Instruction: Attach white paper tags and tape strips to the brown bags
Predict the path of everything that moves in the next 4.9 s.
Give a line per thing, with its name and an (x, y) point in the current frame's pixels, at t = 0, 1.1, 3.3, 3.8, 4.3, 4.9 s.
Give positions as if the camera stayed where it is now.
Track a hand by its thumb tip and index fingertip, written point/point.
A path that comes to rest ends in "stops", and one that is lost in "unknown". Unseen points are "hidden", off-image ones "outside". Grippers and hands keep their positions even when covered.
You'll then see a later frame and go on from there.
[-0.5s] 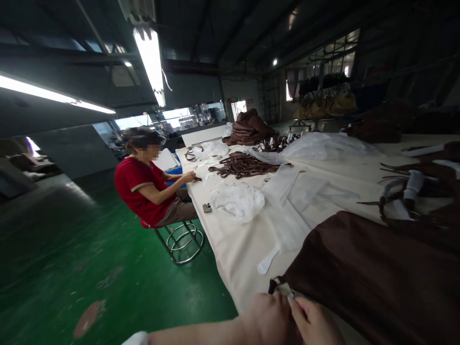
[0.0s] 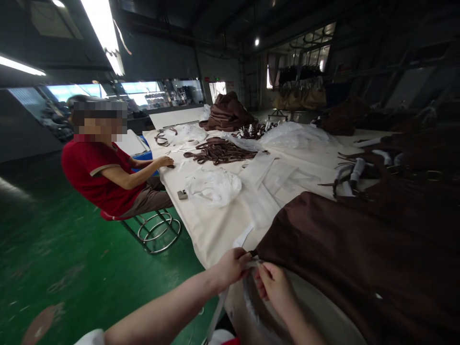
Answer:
brown leather bag: (338, 249) (349, 261) (367, 270) (347, 250) (322, 234) (321, 233)
left hand: (254, 257)/(252, 267) (263, 272)/(255, 279) (355, 297)/(365, 262) (336, 248)/(345, 226) (317, 228)/(322, 211) (316, 228)/(318, 210)
right hand: (256, 266)/(257, 280) (258, 259)/(260, 271) unknown

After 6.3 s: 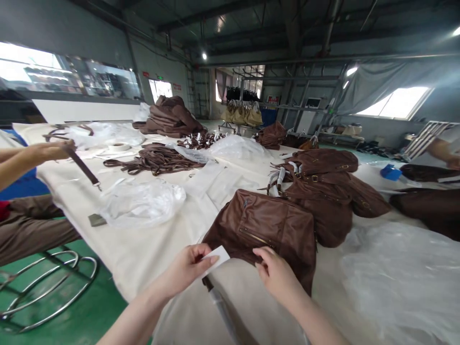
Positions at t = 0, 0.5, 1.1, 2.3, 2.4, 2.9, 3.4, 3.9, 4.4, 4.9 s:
long white paper strip: (217, 257) (243, 282) (245, 304) (233, 288) (235, 288) (231, 285) (229, 289) (224, 299) (222, 306) (225, 286)
left hand: (218, 257)/(209, 268) (246, 287)/(238, 287) (249, 307)/(237, 311) (233, 293)/(227, 291) (234, 295)/(228, 293) (236, 287)/(227, 291) (245, 274)/(227, 287) (251, 276)/(237, 283) (253, 264)/(241, 274) (258, 256)/(246, 265)
right hand: (260, 265)/(250, 253) (260, 261)/(249, 255) (249, 262)/(243, 272) (261, 260)/(258, 257) (260, 259)/(258, 256) (258, 262)/(254, 259) (262, 255)/(258, 273) (270, 266)/(260, 254) (264, 267)/(255, 254) (279, 258)/(274, 247)

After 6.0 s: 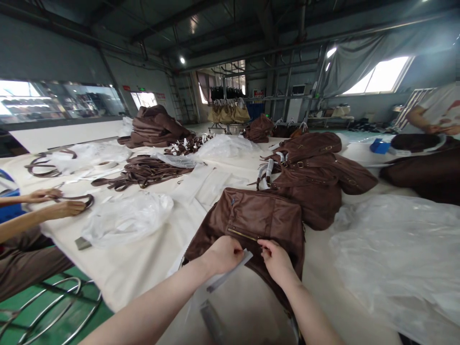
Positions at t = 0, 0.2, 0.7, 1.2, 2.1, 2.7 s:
long white paper strip: (229, 272) (226, 279) (232, 275) (235, 271) (258, 245) hidden
left hand: (241, 254)/(236, 264) (242, 261)/(240, 269) (249, 249)/(247, 259) (253, 243)/(251, 252) (257, 242)/(256, 247) (253, 246)/(257, 248)
right hand: (266, 250)/(257, 243) (266, 250)/(257, 245) (264, 248)/(257, 243) (267, 248)/(261, 241) (262, 248)/(260, 252) (257, 245)/(260, 252)

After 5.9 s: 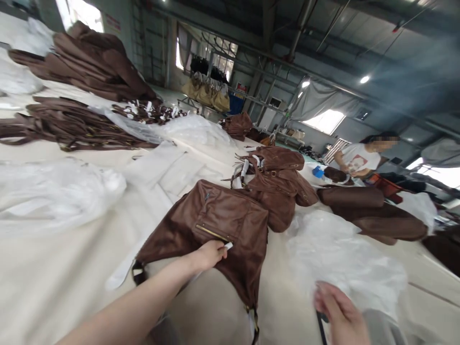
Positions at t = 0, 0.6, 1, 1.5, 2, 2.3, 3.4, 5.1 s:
long white paper strip: (227, 246) (226, 248) (225, 247) (228, 247) (231, 247) (227, 249) (224, 246) (229, 293)
left hand: (226, 250)/(225, 260) (224, 252)/(224, 259) (226, 241)/(220, 255) unknown

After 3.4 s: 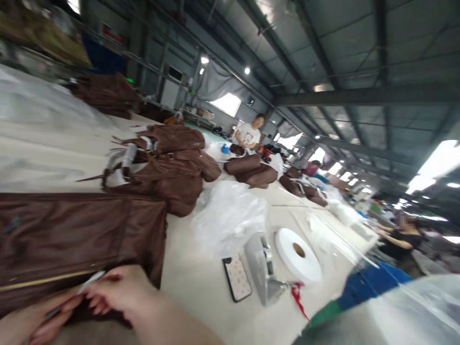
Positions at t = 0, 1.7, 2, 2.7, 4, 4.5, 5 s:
brown leather bag: (75, 244) (50, 265) (59, 263) (69, 261) hidden (252, 128) hidden
long white paper strip: (91, 281) (103, 337) (106, 337) (146, 316) hidden (272, 124) hidden
right hand: (89, 287)/(93, 295) (95, 280)/(97, 295) (115, 266)/(108, 285) (152, 253)/(152, 252) unknown

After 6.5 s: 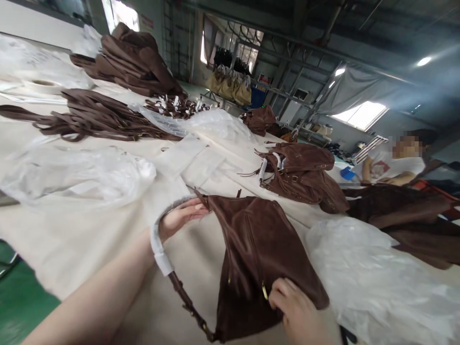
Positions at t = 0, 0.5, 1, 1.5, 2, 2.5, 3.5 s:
brown leather bag: (259, 259) (248, 247) (255, 253) (251, 250) (257, 243) (252, 244) (246, 244)
small white paper tag: hidden hidden hidden hidden (278, 272) (265, 274) (256, 269)
right hand: (290, 308)/(276, 312) (317, 290)/(303, 281) (337, 312)/(330, 300) outside (291, 286)/(277, 273) (283, 281)/(281, 277) (260, 273)/(260, 285)

